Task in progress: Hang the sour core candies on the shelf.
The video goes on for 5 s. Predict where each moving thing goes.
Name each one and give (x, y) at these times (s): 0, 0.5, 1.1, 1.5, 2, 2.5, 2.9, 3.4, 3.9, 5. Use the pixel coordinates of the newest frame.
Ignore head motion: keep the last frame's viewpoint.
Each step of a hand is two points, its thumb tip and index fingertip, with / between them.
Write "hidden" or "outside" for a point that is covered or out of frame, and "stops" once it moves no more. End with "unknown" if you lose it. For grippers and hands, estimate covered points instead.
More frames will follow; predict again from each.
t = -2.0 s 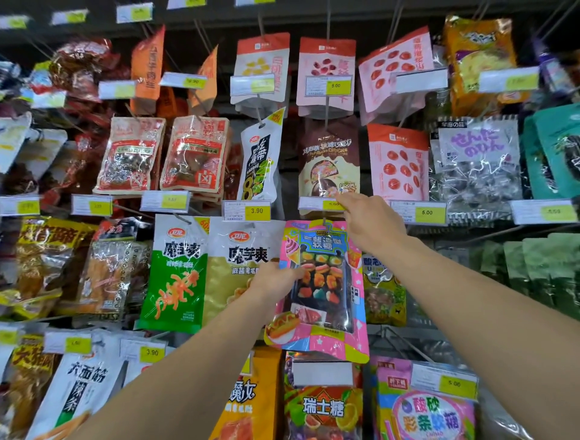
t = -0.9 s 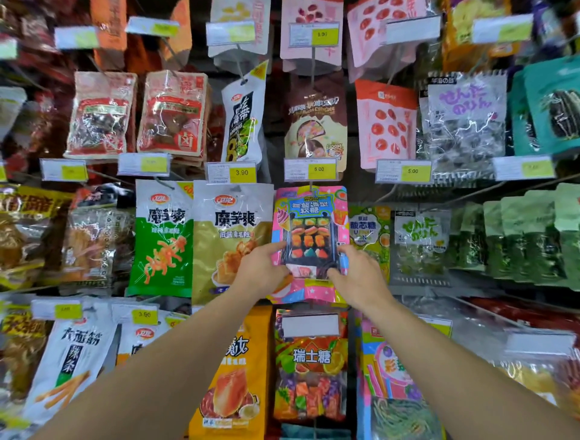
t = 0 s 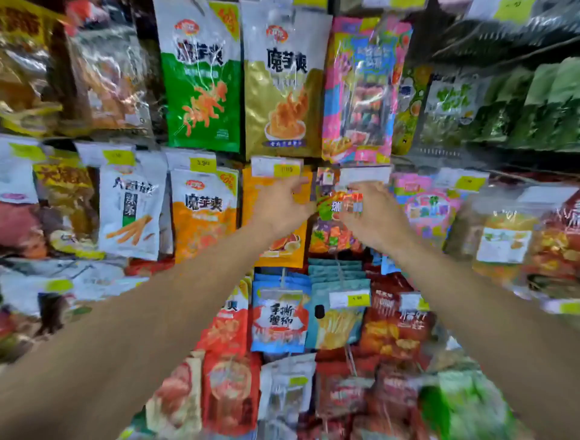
yellow-green sour core candy bag: hidden outside outside outside outside outside outside outside outside (489, 205)
left hand: (316, 206)/(307, 183) (249, 424)/(250, 401) outside outside outside outside outside outside outside (485, 208)/(456, 202)
right hand: (341, 213)/(348, 188) outside/(282, 426) outside outside outside outside outside outside outside (544, 220)/(578, 227)

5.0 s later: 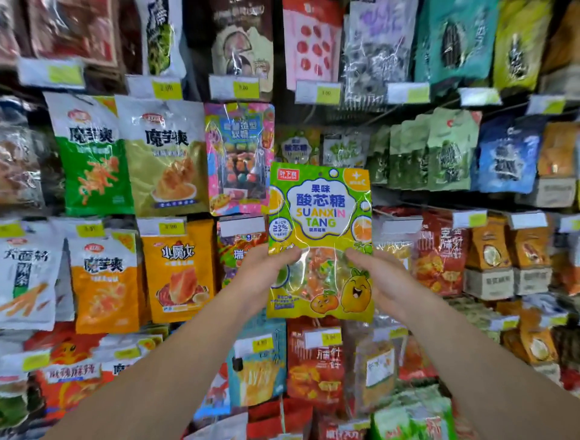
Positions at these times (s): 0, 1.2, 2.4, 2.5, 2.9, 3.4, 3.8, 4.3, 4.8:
yellow-green sour core candy bag: (320, 241) (317, 164) (319, 158) (317, 162) (322, 163) (326, 162) (320, 157) (313, 155) (305, 164)
price tag holder with yellow label: (318, 93) (327, 82) (321, 86) (320, 87) (318, 93) stops
left hand: (304, 245)/(295, 241) (307, 159)/(296, 159) (307, 149)/(284, 149) (305, 151)/(284, 152) (304, 156)/(279, 166) (306, 182)/(293, 165) (301, 169)/(291, 160) (294, 190)/(284, 176) (281, 266)/(276, 250)
right hand: (346, 250)/(361, 254) (334, 112)/(332, 74) (333, 114)/(331, 76) (335, 116)/(331, 76) (334, 170)/(348, 147) (336, 187)/(340, 164) (330, 174)/(338, 166) (321, 192)/(332, 183) (308, 274)/(316, 249)

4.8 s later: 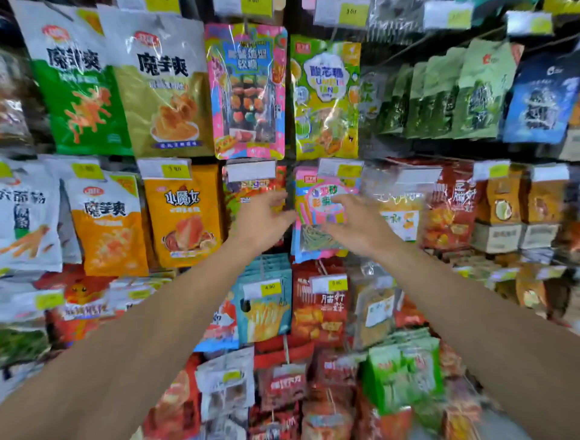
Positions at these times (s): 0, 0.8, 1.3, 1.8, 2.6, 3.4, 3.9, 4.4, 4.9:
yellow-green sour core candy bag: hidden outside outside outside outside outside outside outside (277, 397)
left hand: (296, 212)/(289, 197) outside outside outside outside outside outside outside outside
right hand: (323, 221)/(331, 197) outside outside outside outside outside outside outside outside/(290, 424)

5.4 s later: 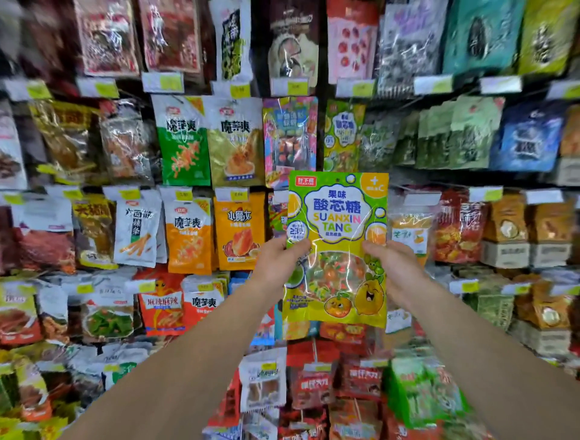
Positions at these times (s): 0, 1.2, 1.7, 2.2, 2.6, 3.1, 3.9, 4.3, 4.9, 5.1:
yellow-green sour core candy bag: (336, 248) (344, 157) (345, 147) (354, 141) (354, 139) (350, 145) (349, 143) (347, 144) (340, 142) (340, 142)
left hand: (313, 234)/(308, 245) (329, 148)/(320, 152) (330, 137)/(321, 141) (339, 126)/(322, 129) (336, 129)/(329, 133) (335, 134)/(319, 137) (333, 161)/(324, 147) (335, 165)/(325, 150) (320, 195)/(316, 184) (314, 229)/(308, 218)
right hand: (360, 238)/(376, 235) (364, 122)/(368, 93) (366, 89)/(365, 74) (369, 87)/(365, 76) (369, 87)/(366, 74) (372, 111)/(376, 86) (355, 162)/(367, 146) (352, 161)/(365, 151) (341, 198)/(353, 182) (330, 238)/(339, 222)

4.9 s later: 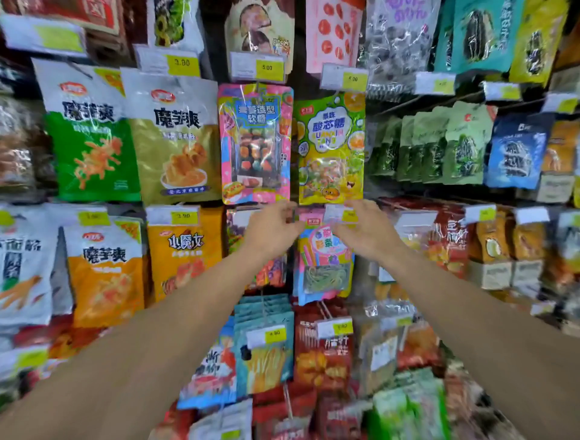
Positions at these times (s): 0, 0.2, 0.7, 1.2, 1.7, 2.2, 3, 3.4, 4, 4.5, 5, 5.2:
yellow-green sour core candy bag: hidden hidden outside outside outside outside outside outside outside outside (308, 338) (305, 271)
left hand: (304, 223)/(296, 206) (299, 274)/(288, 256) outside outside outside outside outside outside outside outside (290, 392)/(292, 385) (291, 294)/(278, 281)
right hand: (332, 226)/(344, 202) (322, 286)/(331, 259) outside outside outside outside outside outside outside outside (341, 338)/(338, 337) (334, 264)/(330, 260)

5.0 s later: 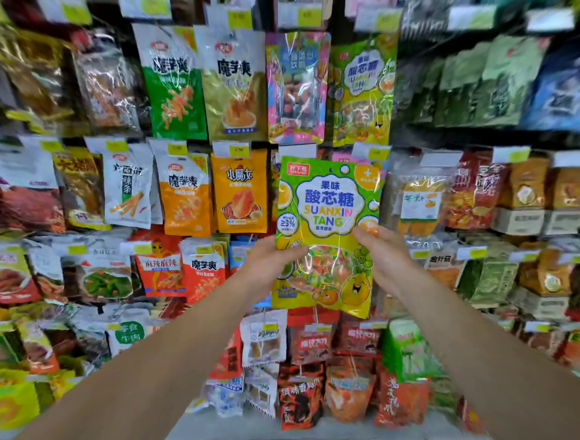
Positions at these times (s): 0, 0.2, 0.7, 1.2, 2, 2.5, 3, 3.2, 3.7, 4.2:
yellow-green sour core candy bag: (327, 235) (329, 189) (338, 134) (348, 114) (365, 94) (366, 93) (369, 92) (360, 97) stops
left hand: (309, 249)/(311, 244) (314, 192)/(306, 185) (321, 133)/(323, 129) (343, 109)/(338, 110) (361, 85)/(349, 88) (360, 83)/(353, 83) (363, 75)/(334, 78) (356, 80)/(332, 85) (355, 115)/(335, 101) (353, 113)/(341, 93)
right hand: (348, 226)/(346, 226) (349, 178)/(348, 177) (354, 116)/(359, 127) (381, 66)/(391, 35) (392, 30)/(391, 3) (399, 14)/(391, 12) (398, 11)/(389, 11) (396, 23)/(391, 9) (375, 128)/(390, 100) (377, 124)/(385, 103)

